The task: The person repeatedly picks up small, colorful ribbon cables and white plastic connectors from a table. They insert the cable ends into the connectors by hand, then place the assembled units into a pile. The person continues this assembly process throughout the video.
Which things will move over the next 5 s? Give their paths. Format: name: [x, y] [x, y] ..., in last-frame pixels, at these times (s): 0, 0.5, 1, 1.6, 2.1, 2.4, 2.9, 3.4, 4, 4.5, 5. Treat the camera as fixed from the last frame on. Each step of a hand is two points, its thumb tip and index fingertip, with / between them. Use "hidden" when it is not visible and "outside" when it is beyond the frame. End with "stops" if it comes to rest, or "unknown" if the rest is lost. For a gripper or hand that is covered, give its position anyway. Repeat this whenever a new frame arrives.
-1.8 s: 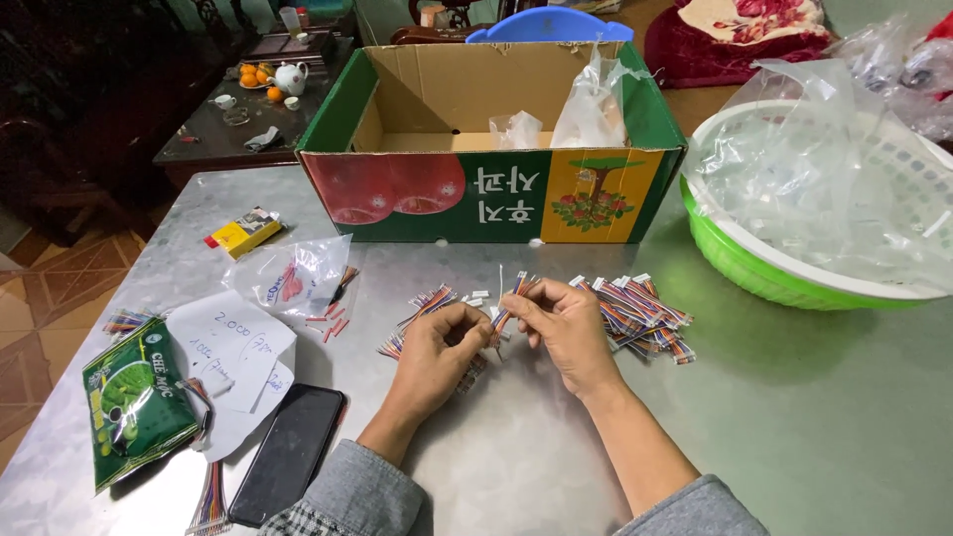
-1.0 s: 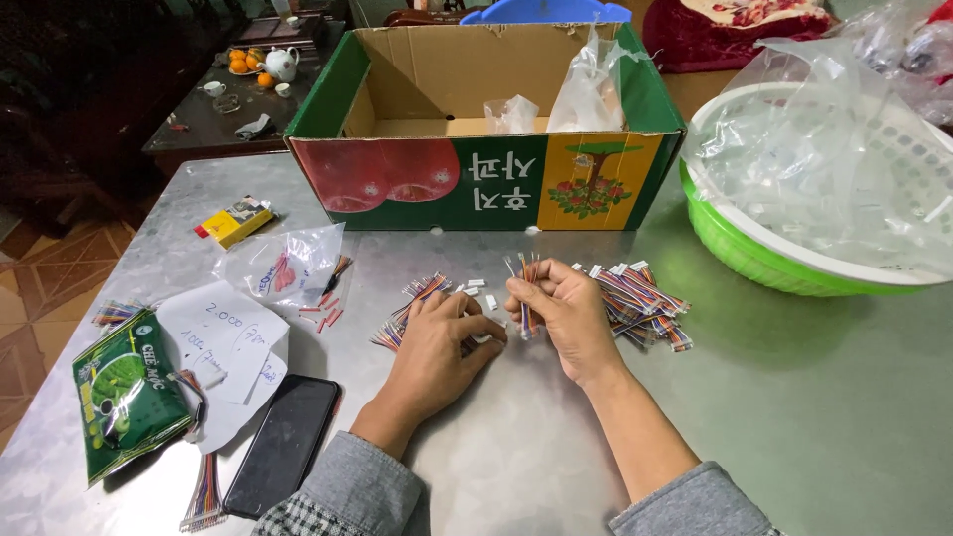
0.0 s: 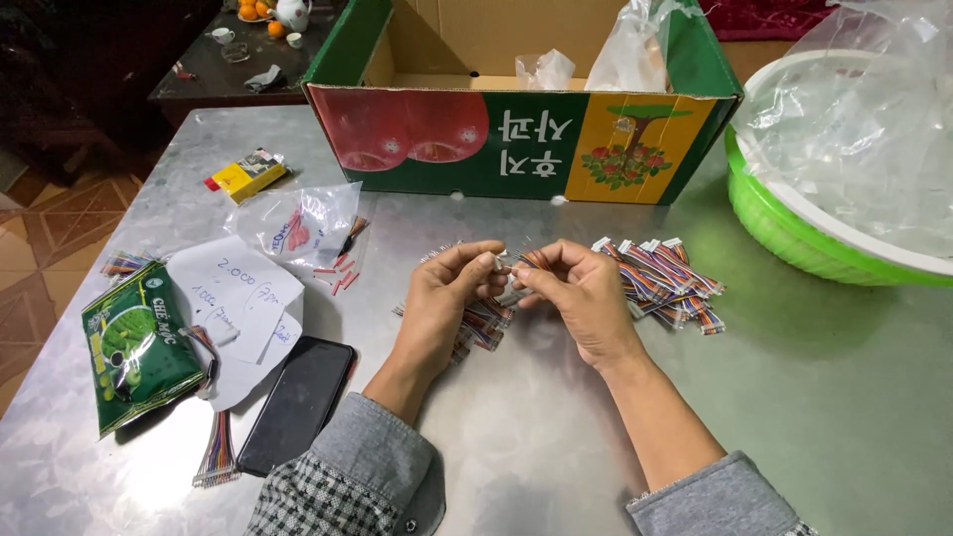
small white plastic connector: [499, 262] [502, 263] [508, 269] [513, 276] [514, 273] [509, 270] [510, 270] [506, 272] [513, 275] stops
left hand: [490, 257]/[498, 248] [496, 263]/[503, 250] [501, 266]/[508, 257] [510, 267]/[514, 261] [509, 267]/[513, 262] [509, 278]/[516, 255] [510, 284]/[518, 256] [502, 283]/[513, 261] [510, 271]/[516, 265] [508, 286]/[516, 259] [512, 273]/[514, 267]
right hand: [514, 273]/[522, 268] [510, 279]/[517, 274] [504, 293]/[514, 282] [516, 276]/[520, 276] [514, 278]/[524, 272] [525, 276]/[530, 273] [522, 281]/[527, 277] [508, 286]/[513, 283] [520, 278]/[524, 275] [520, 281]/[526, 278] [512, 287]/[521, 282]

